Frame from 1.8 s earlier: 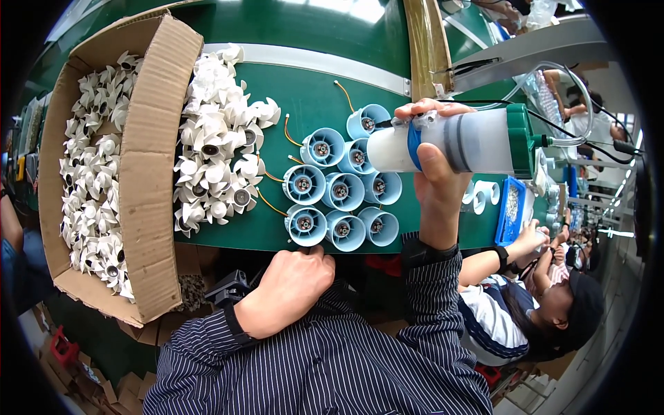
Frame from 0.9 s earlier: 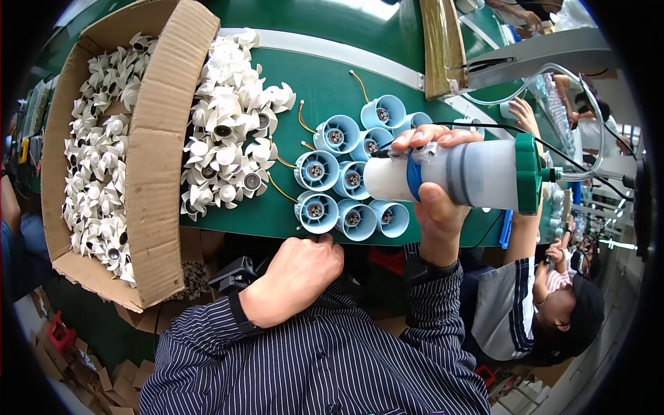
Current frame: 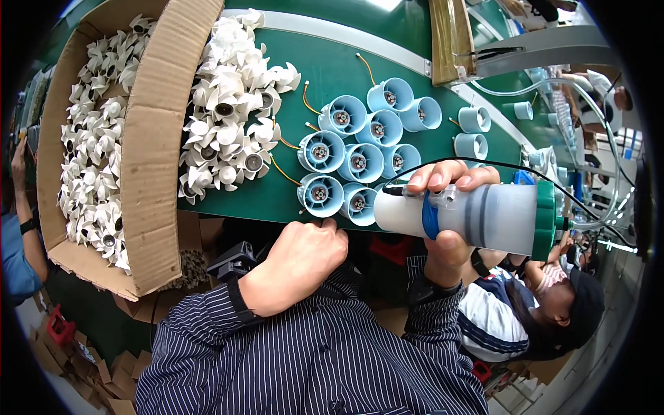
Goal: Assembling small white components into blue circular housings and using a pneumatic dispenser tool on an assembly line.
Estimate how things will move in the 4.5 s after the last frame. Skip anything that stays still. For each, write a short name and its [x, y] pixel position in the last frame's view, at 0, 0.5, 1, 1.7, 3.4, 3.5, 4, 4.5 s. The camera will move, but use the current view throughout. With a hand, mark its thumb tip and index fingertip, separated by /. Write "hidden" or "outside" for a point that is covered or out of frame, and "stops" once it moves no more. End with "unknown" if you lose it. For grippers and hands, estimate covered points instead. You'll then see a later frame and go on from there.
white pneumatic dispenser with green cap: [469, 214] [462, 213] [460, 222] [423, 200] [455, 141] [460, 128] [447, 102] [461, 109]
right hand: [439, 259]/[466, 183] [432, 251]/[460, 180] [436, 263]/[468, 184] [391, 238]/[425, 158] [434, 157]/[467, 90] [440, 135]/[470, 80] [412, 100]/[446, 63] [444, 112]/[462, 63]

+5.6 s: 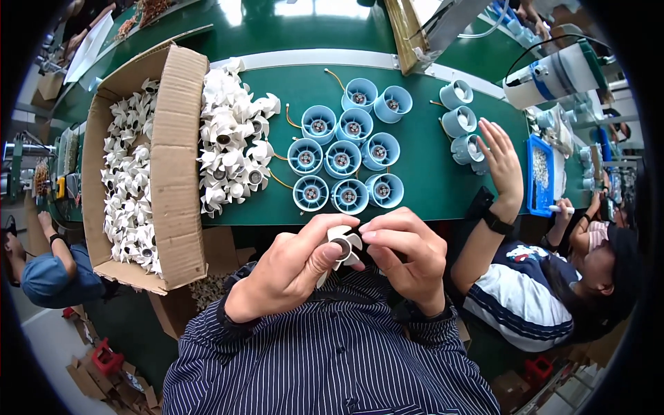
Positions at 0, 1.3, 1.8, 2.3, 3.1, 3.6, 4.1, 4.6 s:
blue circular housing: [385, 191] [385, 191] [385, 191] [385, 191] [385, 191] [396, 192] [441, 166] [439, 167]
blue circular housing: [381, 151] [381, 151] [381, 151] [381, 151] [381, 151] [396, 158] [446, 137] [446, 138]
white fan impeller: [344, 245] [388, 192] [387, 191] [386, 189] [386, 189] [403, 191] [449, 164] [445, 167]
white fan impeller: hidden [341, 246] [345, 233] [346, 232] [388, 154] [401, 157] [453, 136] [451, 137]
left hand: [341, 245]/[355, 219] [351, 261]/[361, 217] [356, 252]/[363, 200] [364, 259]/[351, 191] [343, 272]/[348, 255] [298, 283]/[299, 268] [137, 189]/[127, 173] [157, 184]/[142, 152]
right hand: [366, 247]/[367, 232] [401, 192]/[408, 188] [390, 193]/[398, 189] [356, 252]/[360, 239] [391, 152]/[398, 145] [413, 179]/[412, 167] [462, 150]/[464, 142] [391, 206]/[389, 201]

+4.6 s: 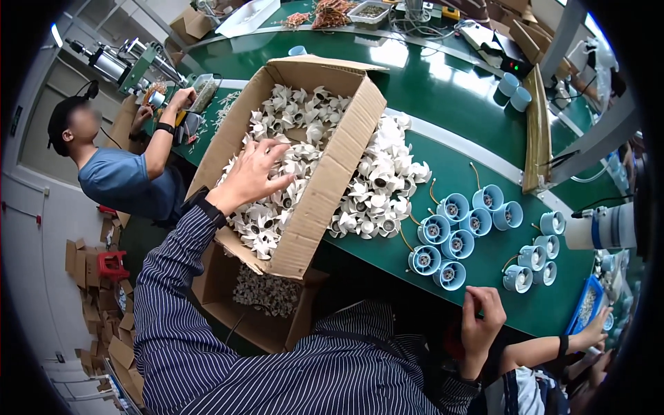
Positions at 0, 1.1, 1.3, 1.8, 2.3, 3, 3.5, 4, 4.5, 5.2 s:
handful of white fan impellers: hidden hidden [314, 144] [290, 132] [392, 285] [375, 335] [407, 317] [412, 243] [416, 242] [388, 313]
white fan impeller: hidden hidden hidden hidden [415, 282] [469, 284] [446, 276] stops
white fan impeller: hidden hidden hidden hidden hidden hidden hidden [381, 295] [399, 292] [424, 261]
left hand: [289, 178]/[288, 144] [318, 159]/[316, 123] [322, 160]/[325, 129] [301, 146]/[300, 129] [388, 290]/[421, 269] [367, 339]/[388, 325] [407, 336]/[424, 307] [440, 249]/[433, 228] [435, 232]/[431, 221] [395, 329]/[401, 302]
right hand: [471, 294]/[472, 289] [451, 299]/[454, 294] [450, 300]/[452, 295] [448, 299]/[450, 294] [429, 291]/[421, 280] [478, 285]/[473, 286] [455, 276]/[460, 277] [421, 303]/[439, 295] [398, 299]/[420, 296] [434, 258]/[440, 257]

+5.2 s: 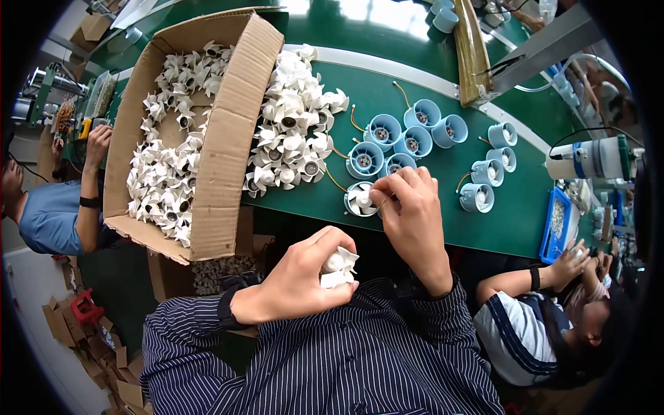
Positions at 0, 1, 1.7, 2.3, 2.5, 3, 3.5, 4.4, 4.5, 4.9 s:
handful of white fan impellers: [338, 268] [343, 253] [356, 278] [350, 252] [346, 242] [340, 238] [336, 239] [332, 238] [335, 235] [342, 246]
white fan impeller: hidden [401, 220] [402, 172] stops
white fan impeller: hidden hidden hidden hidden [357, 256] [438, 200] [384, 164] [364, 160] stops
white fan impeller: hidden hidden hidden hidden hidden hidden hidden [337, 232] [342, 229] [352, 233]
white fan impeller: hidden hidden hidden hidden hidden hidden hidden [319, 253] [322, 250] [335, 253]
left hand: [352, 284]/[349, 253] [363, 266]/[365, 217] [370, 265]/[380, 271] [349, 221]/[370, 251] [362, 235]/[356, 233] [363, 254]/[349, 228] [333, 227]/[360, 243] [316, 197]/[368, 228] [321, 198]/[368, 212] [335, 204]/[364, 222]
right hand: [374, 193]/[380, 191] [411, 222]/[417, 212] [417, 167]/[421, 163] [387, 215]/[391, 205] [368, 254]/[371, 240] [443, 207]/[428, 209] [396, 160]/[402, 158] [370, 182]/[369, 169] [376, 214]/[372, 197] [370, 242]/[368, 226]

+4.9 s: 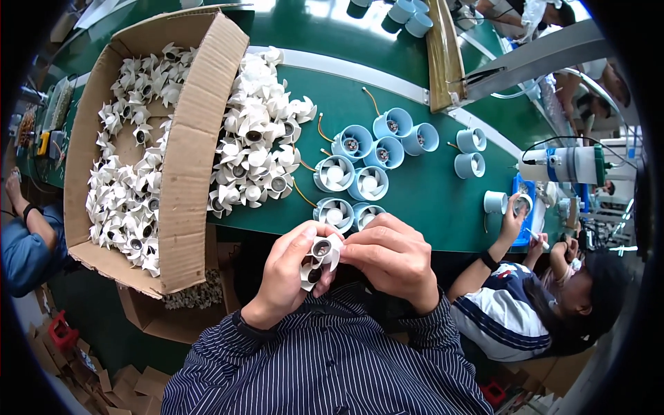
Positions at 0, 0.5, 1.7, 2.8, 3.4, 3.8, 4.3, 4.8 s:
white fan impeller: [326, 250] [391, 153] stops
white fan impeller: [311, 274] [311, 258] [324, 246] [357, 141] stops
handful of white fan impellers: hidden hidden hidden hidden hidden [163, 146] [131, 147] [179, 218]
left hand: [306, 222]/[337, 238] [322, 265]/[328, 236] [330, 257]/[338, 215] [330, 263]/[337, 244] [171, 202]/[159, 172] [165, 180]/[169, 141] [137, 155]/[142, 132] [151, 226]/[184, 157]
right hand: [345, 258]/[344, 245] [407, 147]/[412, 150] [378, 174]/[385, 161] [367, 138]/[373, 134] [365, 140]/[372, 135] [398, 185]/[401, 179] [403, 205]/[405, 201] [383, 237]/[387, 226]

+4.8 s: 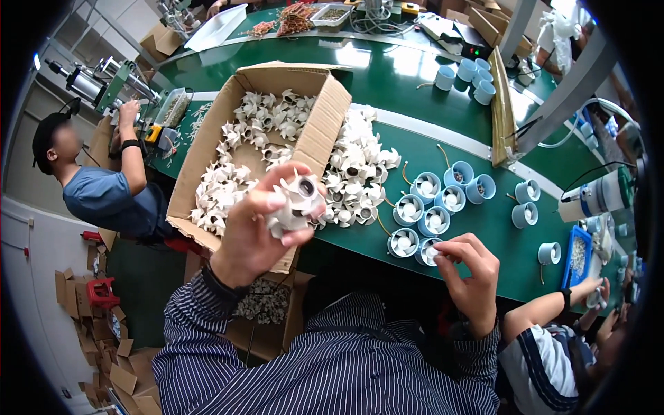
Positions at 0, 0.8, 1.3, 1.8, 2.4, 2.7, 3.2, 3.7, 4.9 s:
white fan impeller: [404, 243] [404, 243] [404, 243] [404, 243] [404, 243] [404, 243] [404, 243] [390, 248] [404, 241]
handful of white fan impellers: [294, 202] [433, 267] [433, 277] [431, 256] [423, 245] [386, 205] [387, 218] hidden hidden
white fan impeller: hidden [476, 232] [483, 188] stops
white fan impeller: hidden hidden hidden hidden [478, 220] [488, 193] [462, 176] [456, 174] [456, 174]
left hand: [274, 200]/[305, 167] [443, 253]/[453, 244] [442, 254]/[444, 277] [436, 220]/[446, 251] [427, 211]/[434, 231] [392, 186]/[405, 187] [392, 196]/[399, 207] [376, 248]/[386, 200] [384, 254]/[380, 193]
right hand: [436, 258]/[439, 248] [489, 229]/[490, 235] [491, 183]/[494, 187] [473, 205]/[477, 201] [480, 223]/[471, 224] [491, 198]/[483, 199] [470, 173]/[473, 173] [459, 186]/[465, 172] [429, 265]/[456, 220]

